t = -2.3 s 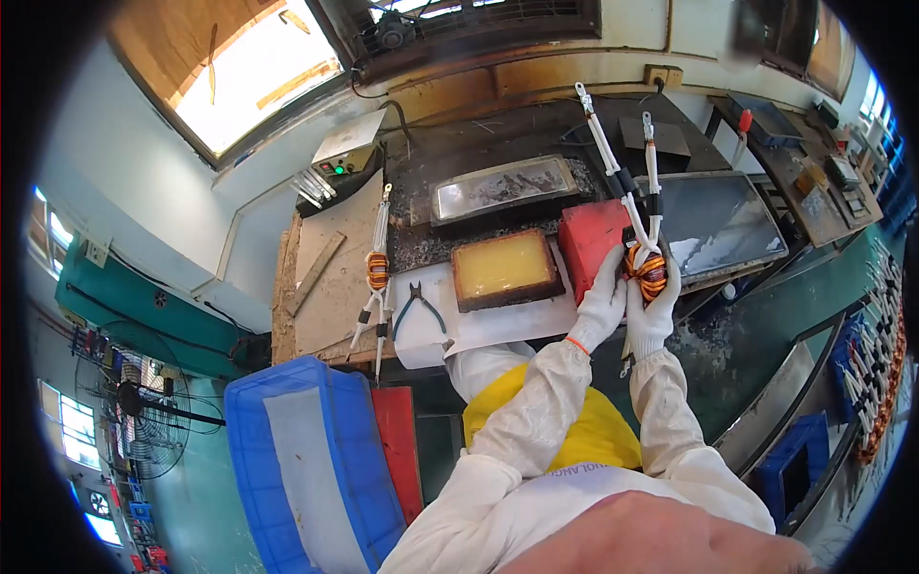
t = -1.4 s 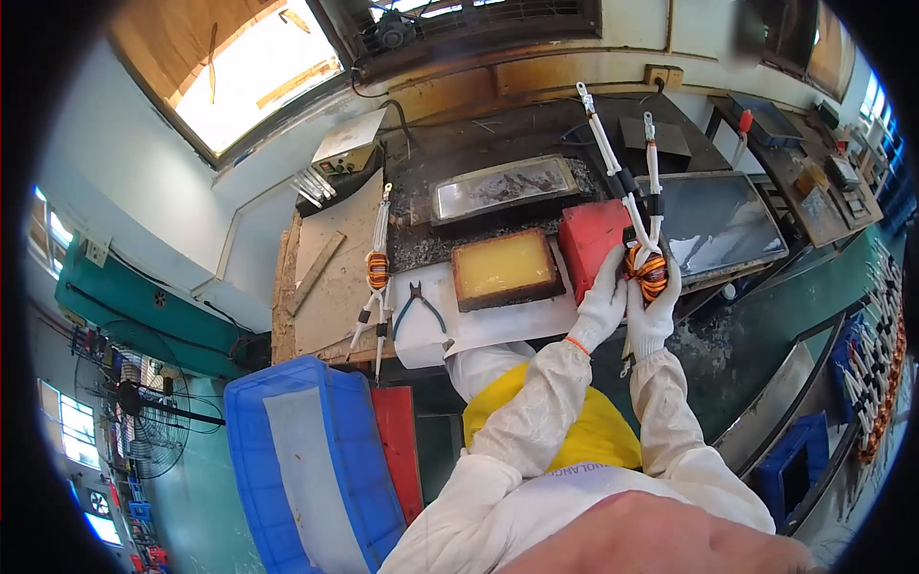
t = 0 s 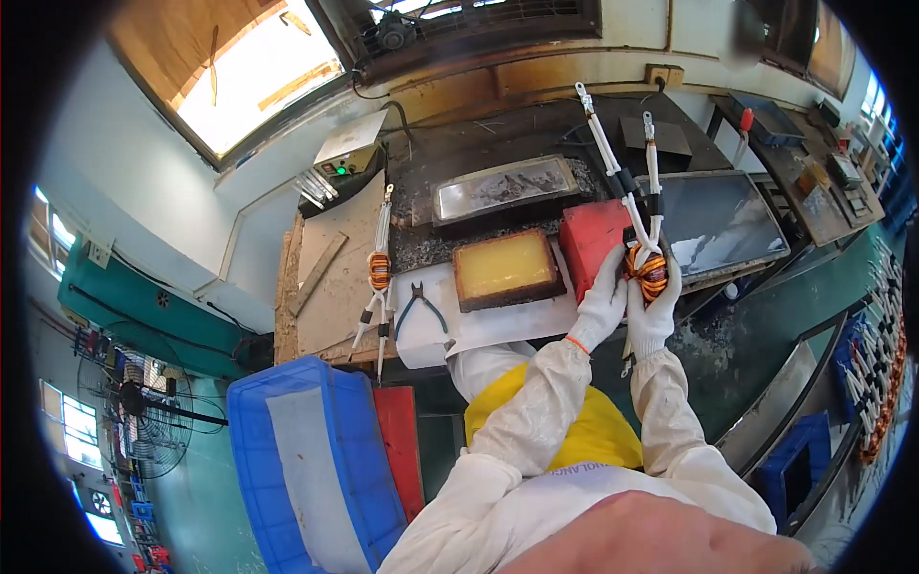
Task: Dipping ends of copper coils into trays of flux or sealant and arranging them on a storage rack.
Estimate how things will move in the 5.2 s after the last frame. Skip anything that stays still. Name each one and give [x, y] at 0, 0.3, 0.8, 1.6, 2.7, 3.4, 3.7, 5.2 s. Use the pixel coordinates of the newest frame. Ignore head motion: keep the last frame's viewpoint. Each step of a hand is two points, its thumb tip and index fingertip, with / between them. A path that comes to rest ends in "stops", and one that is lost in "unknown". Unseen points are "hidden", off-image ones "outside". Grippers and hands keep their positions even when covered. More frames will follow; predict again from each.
copper coil with white leads: [648, 268] [648, 268] [652, 269] [649, 271] [648, 268] [740, 288] [757, 314] [844, 508]
left hand: [622, 280]/[615, 247] [622, 281]/[615, 247] [623, 280]/[617, 245] [621, 282]/[616, 247] [615, 331]/[621, 310] [585, 357]/[600, 351] stops
right hand: [633, 282]/[672, 259] [632, 284]/[672, 261] [634, 283]/[674, 261] [633, 284]/[673, 263] [635, 274]/[666, 255] [734, 295]/[750, 273] [758, 322]/[770, 297] [842, 493]/[846, 494]

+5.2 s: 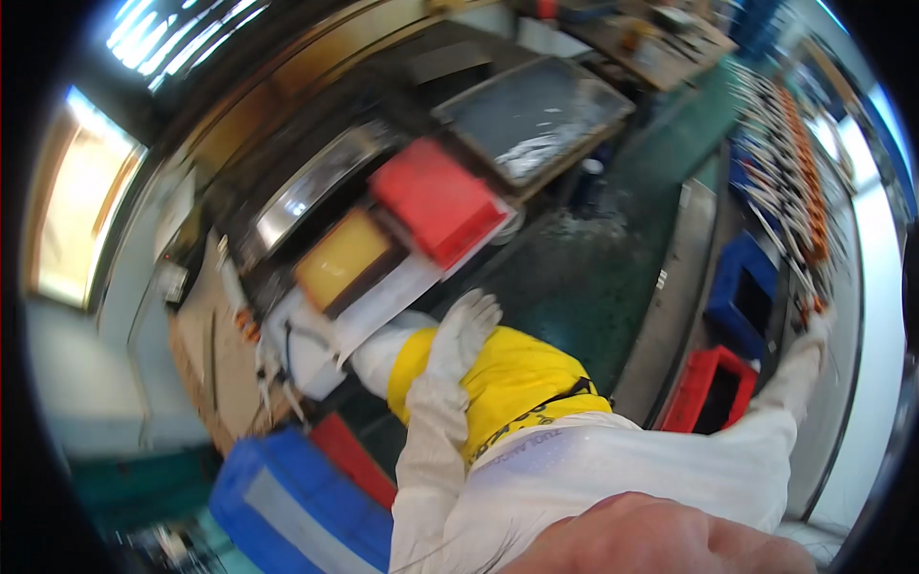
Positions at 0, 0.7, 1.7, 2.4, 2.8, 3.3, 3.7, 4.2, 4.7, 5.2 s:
copper coil with white leads: [247, 326] [247, 326] [247, 326] [247, 326] [243, 324] [238, 332] [225, 345] [412, 366] [423, 361] [431, 357]
left hand: [459, 309]/[473, 296] [463, 297]/[473, 289] [436, 304]/[455, 291] [285, 369]/[281, 361] [259, 328]/[241, 337] [252, 329]/[240, 340] [241, 347]/[227, 358] [423, 384]/[408, 361] [430, 373]/[410, 346] [408, 406]/[403, 390]
right hand: [800, 296]/[805, 295] [691, 174]/[693, 172] [561, 271]/[552, 261] [413, 368]/[402, 381] [413, 368]/[405, 382] [412, 366]/[405, 384] [408, 371]/[402, 386] [429, 428]/[416, 433] [429, 377]/[392, 343] [446, 361]/[413, 342]

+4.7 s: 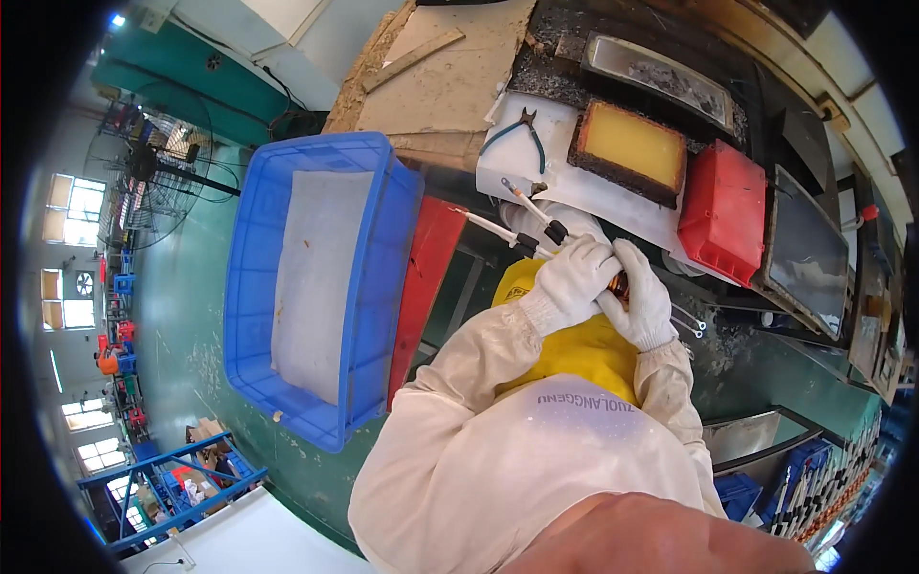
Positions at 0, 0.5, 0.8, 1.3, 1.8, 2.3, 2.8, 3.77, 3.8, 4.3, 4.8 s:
copper coil with white leads: [616, 283] [619, 286] [616, 288] [619, 277] [716, 253] [758, 206] [751, 201] stops
left hand: [601, 293]/[621, 262] [559, 290]/[565, 274] [555, 255]/[563, 240] [579, 268]/[587, 260] [637, 261]/[646, 244] [616, 279]/[627, 264] [670, 278]/[676, 250] [713, 188]/[715, 181] stops
right hand: [602, 295]/[621, 246] [618, 301]/[626, 263] [617, 304]/[620, 267] [622, 296]/[630, 257] [718, 272]/[724, 232] [760, 221]/[766, 186] [756, 220]/[760, 185] unknown

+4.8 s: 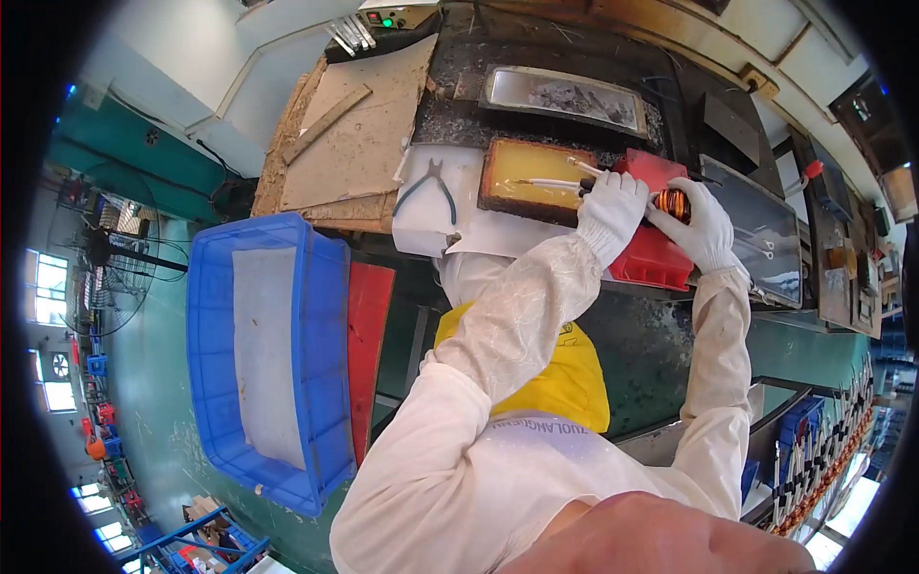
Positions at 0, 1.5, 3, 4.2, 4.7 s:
copper coil with white leads: [671, 204] [663, 158] stops
left hand: [635, 201]/[634, 195] [642, 148]/[645, 143] stops
right hand: [658, 215]/[677, 186] [650, 168]/[676, 145] unknown

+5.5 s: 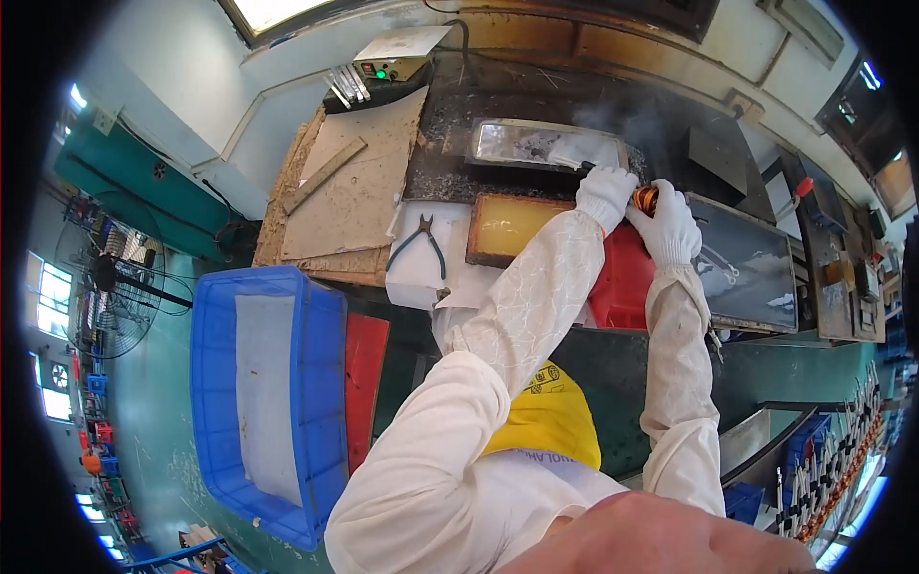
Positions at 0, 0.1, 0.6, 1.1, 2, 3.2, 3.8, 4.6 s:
copper coil with white leads: [645, 199] [644, 199] [647, 208] [652, 222] [680, 284] [679, 300] [674, 290] [693, 293]
left hand: [625, 192]/[629, 184] [624, 192]/[628, 184] [626, 199]/[631, 190] [633, 209]/[637, 202] [687, 247]/[698, 240] [684, 277]/[690, 268] [595, 347]/[614, 346] [582, 340]/[602, 341]
right hand: [632, 208]/[657, 187] [632, 208]/[656, 186] [631, 215]/[659, 194] [635, 231]/[664, 209] [657, 276]/[696, 270] [653, 293]/[695, 286] [656, 291]/[696, 286] [682, 293]/[718, 291]

